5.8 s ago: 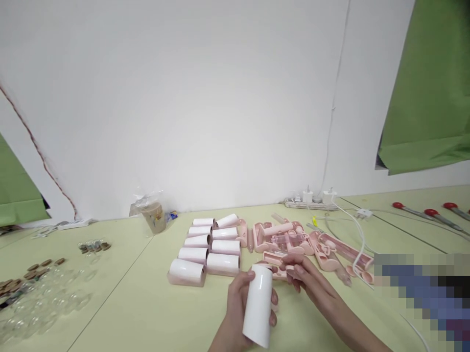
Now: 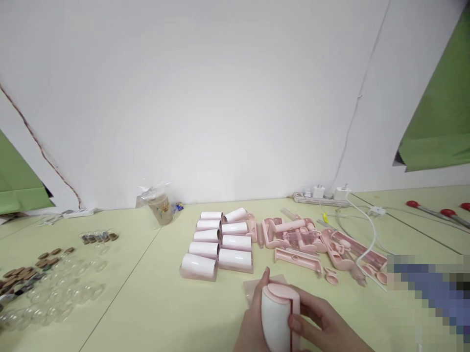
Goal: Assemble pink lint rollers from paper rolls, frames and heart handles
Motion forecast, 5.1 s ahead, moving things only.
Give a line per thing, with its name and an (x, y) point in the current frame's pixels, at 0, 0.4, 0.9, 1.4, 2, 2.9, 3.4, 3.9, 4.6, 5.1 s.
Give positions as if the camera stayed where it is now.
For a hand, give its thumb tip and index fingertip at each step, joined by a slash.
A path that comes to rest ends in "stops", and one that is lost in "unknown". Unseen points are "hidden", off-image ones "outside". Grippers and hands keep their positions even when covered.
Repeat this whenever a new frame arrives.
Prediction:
white paper roll: (276, 321) (277, 281) (264, 310) (281, 320) (288, 316) (291, 325) (292, 330) (301, 333) (302, 335) (303, 340)
pink roller frame: (294, 308) (277, 268) (260, 296) (278, 304) (285, 300) (288, 309) (290, 314) (306, 318) (306, 322) (304, 323)
clear plastic roller cover: (253, 289) (269, 302) (253, 317) (277, 326) (287, 322) (294, 333) (297, 339) (307, 344) (305, 344) (306, 348)
translucent pink handle: hidden hidden hidden hidden (297, 288) (292, 294) (289, 298) (290, 293) (295, 304) (293, 301)
pink heart handle cap: hidden hidden hidden hidden hidden hidden hidden (308, 273) (298, 279) (298, 281)
left hand: outside/(267, 274) (267, 333)/(245, 276) (264, 328)/(253, 289) (262, 332)/(252, 282) (272, 327)/(265, 287) unknown
right hand: (285, 316)/(266, 284) (278, 274)/(269, 256) (260, 299)/(248, 284) (279, 257)/(272, 252) (302, 290)/(294, 287) (288, 314)/(285, 300) (328, 277)/(332, 279) (308, 277)/(299, 267) (292, 282)/(308, 291) (289, 287)/(278, 290)

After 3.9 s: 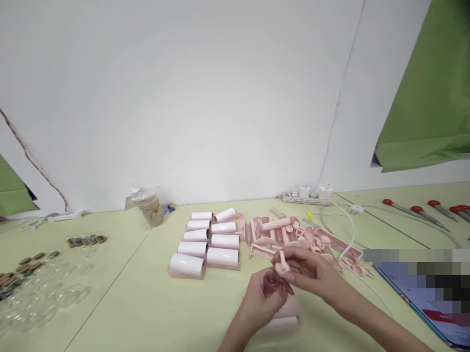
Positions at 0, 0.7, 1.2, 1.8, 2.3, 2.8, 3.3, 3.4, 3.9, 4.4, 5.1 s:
white paper roll: (281, 324) (281, 324) (282, 329) (284, 334) (267, 264) (244, 203) stops
pink roller frame: (285, 308) (284, 312) (282, 313) (285, 320) (269, 252) (245, 198) stops
clear plastic roller cover: (281, 330) (280, 331) (281, 335) (284, 339) (265, 270) (244, 206) stops
translucent pink handle: (270, 286) (273, 295) (272, 292) (271, 257) (271, 232) (243, 191) (243, 186) stops
pink heart handle cap: (283, 264) (273, 270) (272, 271) (271, 270) (275, 214) (243, 181) (244, 175) stops
white paper roll: (187, 264) (187, 264) (187, 264) (187, 264) (187, 264) (202, 261) (220, 257) (248, 259) (281, 270) (285, 266) (283, 308)
clear plastic roller cover: (185, 275) (185, 275) (185, 275) (185, 275) (185, 275) (198, 271) (214, 267) (241, 267) (243, 261) (245, 294) (226, 289)
pink roll end plug: hidden hidden hidden hidden hidden hidden hidden hidden (270, 274) (272, 270) (262, 265)
left hand: (293, 290)/(287, 292) (266, 275)/(278, 299) (263, 277)/(274, 296) (275, 274)/(273, 282) (220, 262)/(213, 248) unknown
right hand: (285, 269)/(279, 261) (270, 274)/(285, 282) (267, 278)/(257, 282) (267, 276)/(252, 279) (265, 222)/(259, 213) (236, 178)/(236, 175) (246, 227)/(240, 223) (256, 241)/(240, 246) (273, 248)/(268, 254) (279, 245)/(273, 248) (259, 282)/(258, 298)

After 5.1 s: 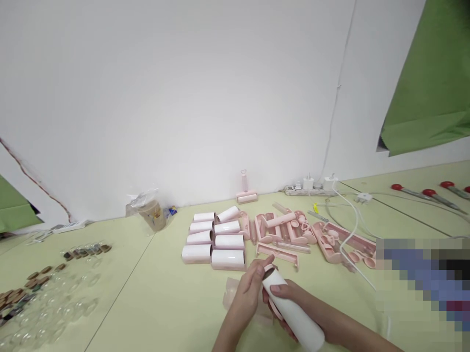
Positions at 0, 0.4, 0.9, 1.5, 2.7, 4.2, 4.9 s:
white paper roll: (294, 311) (296, 314) (247, 252) (250, 258) (243, 264) outside (257, 333)
clear plastic roller cover: (232, 293) (232, 293) (232, 293) (232, 293) (232, 293) (232, 293) (244, 308)
pink roller frame: (278, 254) (278, 254) (278, 254) hidden (268, 254) outside (264, 319)
pink roll end plug: (275, 310) (276, 309) (283, 236) (269, 248) (252, 285) hidden hidden
left hand: (259, 263)/(270, 254) (269, 275)/(274, 259) (225, 244)/(229, 235) (232, 261)/(233, 249) (228, 240)/(237, 239) outside/(291, 330) unknown
right hand: (266, 285)/(267, 301) (268, 281)/(276, 303) (282, 237)/(274, 227) (268, 267)/(262, 242) (279, 255)/(275, 251) outside/(297, 351) unknown

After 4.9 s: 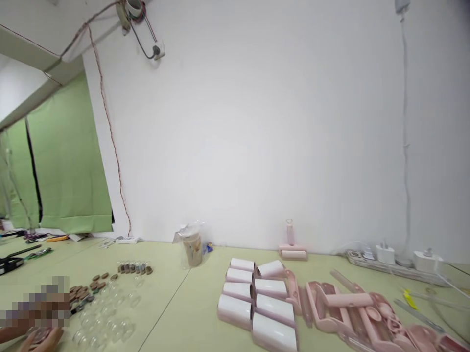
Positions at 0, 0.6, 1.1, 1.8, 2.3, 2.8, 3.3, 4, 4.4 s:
translucent pink handle: (305, 305) (305, 305) (305, 305) (305, 305) (305, 302) (303, 295) (344, 341) outside outside

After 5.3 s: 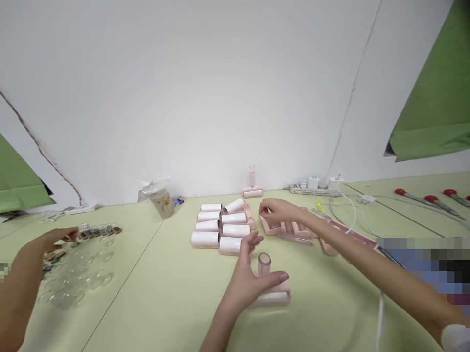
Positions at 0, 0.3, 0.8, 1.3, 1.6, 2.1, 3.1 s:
pink heart handle cap: hidden hidden (295, 213) (275, 248) (268, 254) (263, 252) (266, 255)
left hand: (285, 277)/(258, 234) (289, 259)/(279, 272) (251, 247)/(278, 274) (247, 248)/(275, 271) (247, 248)/(272, 264) (252, 252)/(269, 273) (274, 252)/(268, 257)
right hand: (259, 217)/(261, 216) (295, 217)/(299, 218) (290, 214)/(293, 214) (266, 253)/(272, 250) (259, 256)/(264, 255) (260, 255)/(262, 258) (258, 259)/(252, 269)

